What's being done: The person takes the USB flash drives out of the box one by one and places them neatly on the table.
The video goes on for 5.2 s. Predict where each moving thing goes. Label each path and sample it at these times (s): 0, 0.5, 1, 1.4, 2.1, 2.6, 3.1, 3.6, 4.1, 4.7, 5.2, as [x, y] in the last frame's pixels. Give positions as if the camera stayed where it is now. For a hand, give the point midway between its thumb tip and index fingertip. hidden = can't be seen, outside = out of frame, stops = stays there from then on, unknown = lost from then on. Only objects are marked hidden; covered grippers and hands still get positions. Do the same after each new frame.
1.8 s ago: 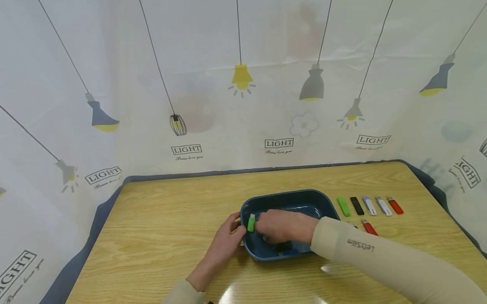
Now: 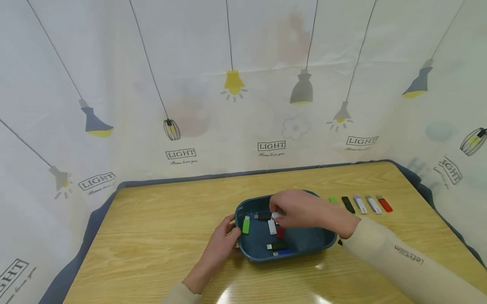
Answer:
white and red USB flash drive: [277, 215] [311, 211] [347, 212] [366, 212] [375, 220] [376, 221] [376, 223] [380, 228] [380, 230] [380, 226] [374, 224]
right hand: [275, 214] [304, 210] [339, 212] [360, 213] [368, 217] [369, 218] [371, 220] [374, 220] [371, 225] [371, 227] [367, 225]

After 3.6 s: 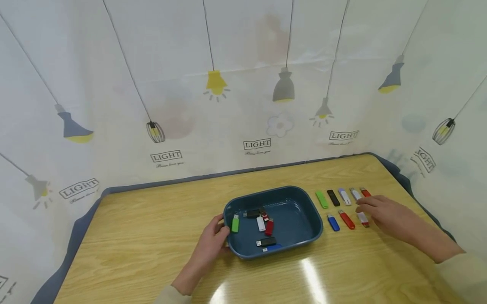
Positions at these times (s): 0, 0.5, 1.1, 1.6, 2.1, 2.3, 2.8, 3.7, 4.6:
right hand: [358, 211] [355, 217] [355, 218] [352, 217] [353, 216] [353, 217] [352, 214] [302, 200] [261, 224]

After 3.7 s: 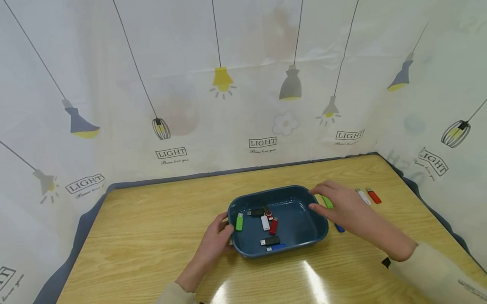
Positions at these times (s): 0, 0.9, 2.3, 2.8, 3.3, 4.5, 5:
black USB flash drive: [270, 241] [270, 241] [266, 241] [266, 239] [264, 235] [287, 211] [298, 206]
right hand: [308, 200] [266, 223] [263, 239] [262, 234] [261, 233] [280, 211] [291, 205]

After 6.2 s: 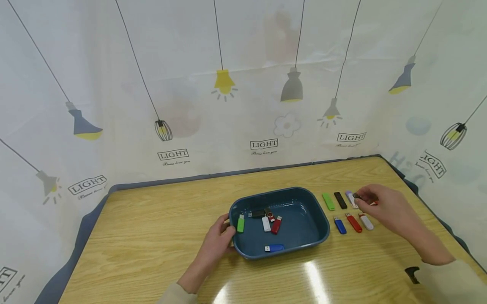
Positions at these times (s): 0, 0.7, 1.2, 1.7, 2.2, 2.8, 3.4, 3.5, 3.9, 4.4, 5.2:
black USB flash drive: [361, 198] [377, 208] [378, 215] [378, 218] stops
right hand: [349, 198] [368, 204] [368, 207] [369, 209] [370, 210] [370, 212] [368, 202] [365, 200] [345, 194] [311, 197] [269, 218]

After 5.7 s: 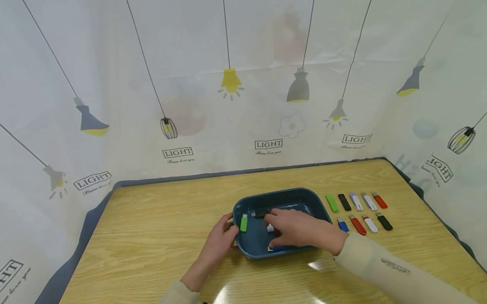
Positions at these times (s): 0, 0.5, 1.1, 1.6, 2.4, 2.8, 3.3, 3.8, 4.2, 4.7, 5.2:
blue USB flash drive: [277, 248] [275, 249] [277, 246] [276, 240] [297, 222] [315, 217] [337, 210] [365, 208] [383, 208] [393, 206] [398, 212]
right hand: [267, 233] [271, 242] [273, 243] [273, 237] [290, 220] [306, 215] [327, 210] [354, 208] [371, 208] [380, 205] [385, 206]

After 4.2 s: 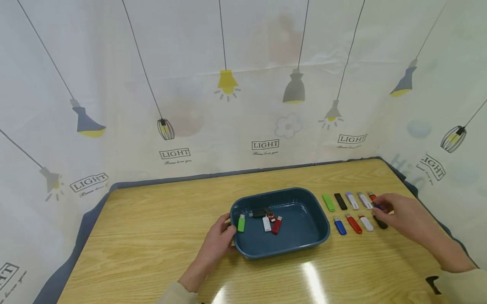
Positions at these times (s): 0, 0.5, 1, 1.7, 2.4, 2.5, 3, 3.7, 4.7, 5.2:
blue USB flash drive: [378, 206] [388, 204] [393, 211] [393, 219] stops
right hand: [366, 207] [375, 204] [381, 205] [380, 209] [381, 211] [381, 211] [366, 195] [314, 197] [280, 219] [282, 220]

